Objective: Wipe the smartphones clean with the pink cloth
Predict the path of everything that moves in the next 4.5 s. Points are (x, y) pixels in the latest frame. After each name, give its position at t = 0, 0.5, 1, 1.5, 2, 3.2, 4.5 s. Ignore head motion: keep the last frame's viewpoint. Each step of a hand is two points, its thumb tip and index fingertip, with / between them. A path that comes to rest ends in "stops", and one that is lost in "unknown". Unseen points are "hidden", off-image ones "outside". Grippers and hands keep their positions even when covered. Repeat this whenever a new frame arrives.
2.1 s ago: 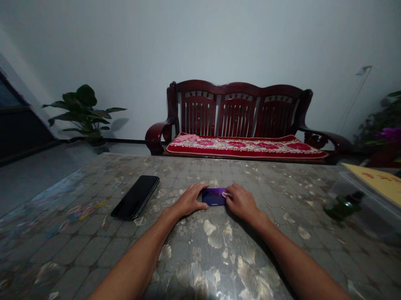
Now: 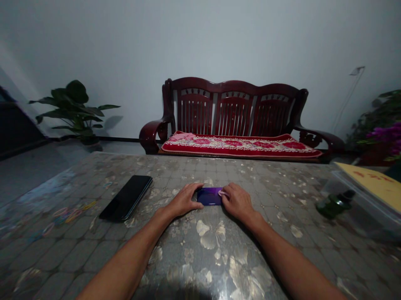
small pink cloth: (222, 193) (221, 193) (220, 194) (219, 195) (219, 194) (214, 197) (218, 195)
left hand: (203, 207)/(205, 186) (202, 207)/(205, 186) (202, 207)/(204, 185) (203, 208)/(204, 187) (201, 207)/(204, 187) (205, 210)/(206, 186) (211, 213)/(212, 185)

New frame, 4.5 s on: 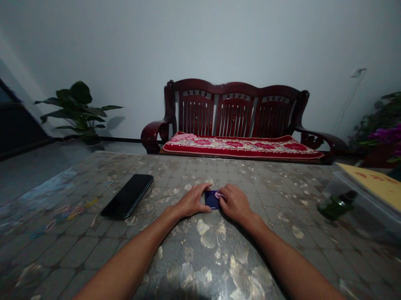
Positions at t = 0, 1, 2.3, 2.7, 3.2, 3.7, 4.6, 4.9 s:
small pink cloth: (219, 195) (217, 196) (223, 191) (220, 191) (230, 193) (226, 193) (222, 195) (222, 195)
left hand: (211, 213)/(213, 185) (210, 212)/(212, 185) (209, 212)/(212, 185) (209, 211)/(213, 186) (207, 207)/(211, 186) (204, 204)/(207, 185) stops
right hand: (220, 196)/(220, 198) (217, 198)/(217, 200) (222, 193)/(222, 194) (220, 192)/(221, 193) (231, 195)/(231, 196) (228, 195)/(228, 196) (225, 197)/(224, 198) (224, 196)/(223, 198)

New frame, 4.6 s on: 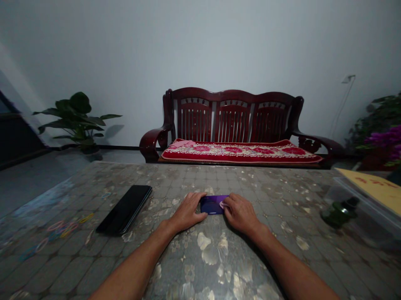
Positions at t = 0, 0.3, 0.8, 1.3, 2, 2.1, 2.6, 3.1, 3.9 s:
small pink cloth: (223, 204) (223, 204) (221, 206) (220, 207) (222, 204) (227, 201) (227, 202) (238, 194) (241, 201)
right hand: (226, 207)/(225, 207) (225, 206)/(224, 207) (224, 207)/(223, 208) (223, 208)/(222, 209) (225, 206)/(224, 207) (228, 203)/(227, 204) (230, 204)/(229, 204) (239, 195)/(237, 196) (242, 201)/(242, 201)

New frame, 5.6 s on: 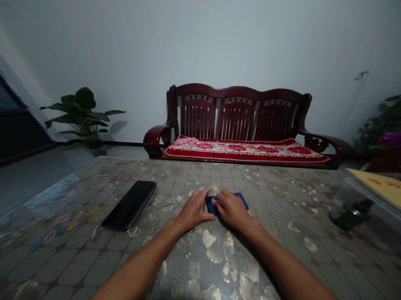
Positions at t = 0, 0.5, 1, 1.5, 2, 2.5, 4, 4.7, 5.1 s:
purple smartphone: (227, 203) (225, 204) (224, 204) (224, 204) (226, 204) (226, 204) (218, 206) (226, 204) (220, 205)
small pink cloth: (216, 202) (243, 195) (237, 198) (236, 198) (244, 194) (237, 190) (220, 200) (215, 199) (223, 205)
right hand: (217, 202)/(216, 204) (244, 196)/(241, 196) (239, 199)/(237, 199) (238, 198)/(237, 199) (246, 191)/(243, 194) (240, 190)/(236, 193) (222, 200)/(217, 202) (216, 200)/(213, 201) (226, 205)/(222, 206)

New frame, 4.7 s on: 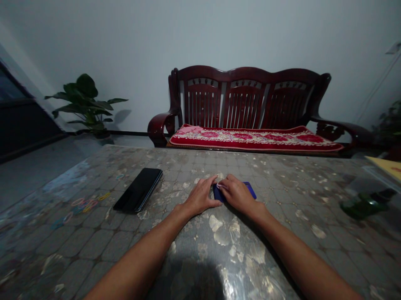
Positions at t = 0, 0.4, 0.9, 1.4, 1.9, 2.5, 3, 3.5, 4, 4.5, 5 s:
small pink cloth: (221, 186) (230, 192) (230, 196) (249, 187) (240, 179) (234, 183) (233, 185) (235, 185) (234, 180) (232, 181) (233, 186)
left hand: (218, 204)/(218, 177) (219, 204)/(218, 178) (219, 203)/(223, 183) (219, 204)/(220, 192) (226, 219)/(222, 204) (228, 221)/(232, 208) (229, 220)/(231, 208) (229, 220)/(231, 208) (229, 218)/(229, 210) stops
right hand: (222, 188)/(219, 188) (232, 192)/(228, 193) (232, 196)/(230, 197) (248, 186)/(248, 188) (240, 179)/(238, 179) (233, 183)/(233, 185) (233, 186)/(233, 187) (235, 186)/(234, 187) (233, 180)/(233, 181) (231, 182)/(231, 183) (234, 189)/(233, 189)

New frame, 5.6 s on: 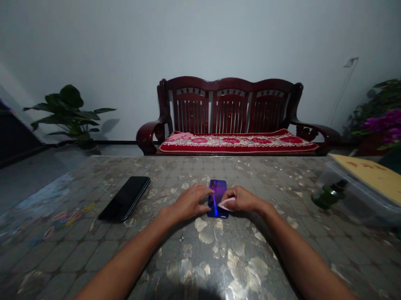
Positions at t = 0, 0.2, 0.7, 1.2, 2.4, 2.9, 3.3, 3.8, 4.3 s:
purple smartphone: (218, 198) (218, 199) (217, 199) (209, 196) (206, 197) (207, 197) stops
small pink cloth: (226, 203) (231, 199) (235, 196) (232, 194) (211, 190) (214, 189) (218, 186) (219, 186) (224, 193)
left hand: (207, 208)/(215, 195) (200, 193)/(219, 183) (207, 189)/(225, 186) (191, 198)/(201, 182) (196, 210)/(197, 184) (197, 210)/(196, 184) (196, 207)/(196, 184) stops
right hand: (222, 206)/(224, 208) (227, 200)/(227, 201) (230, 194)/(230, 196) (228, 191)/(227, 193) (213, 191)/(213, 191) (214, 189)/(215, 189) (217, 186)/(219, 186) (218, 187)/(218, 187) (225, 194)/(224, 194)

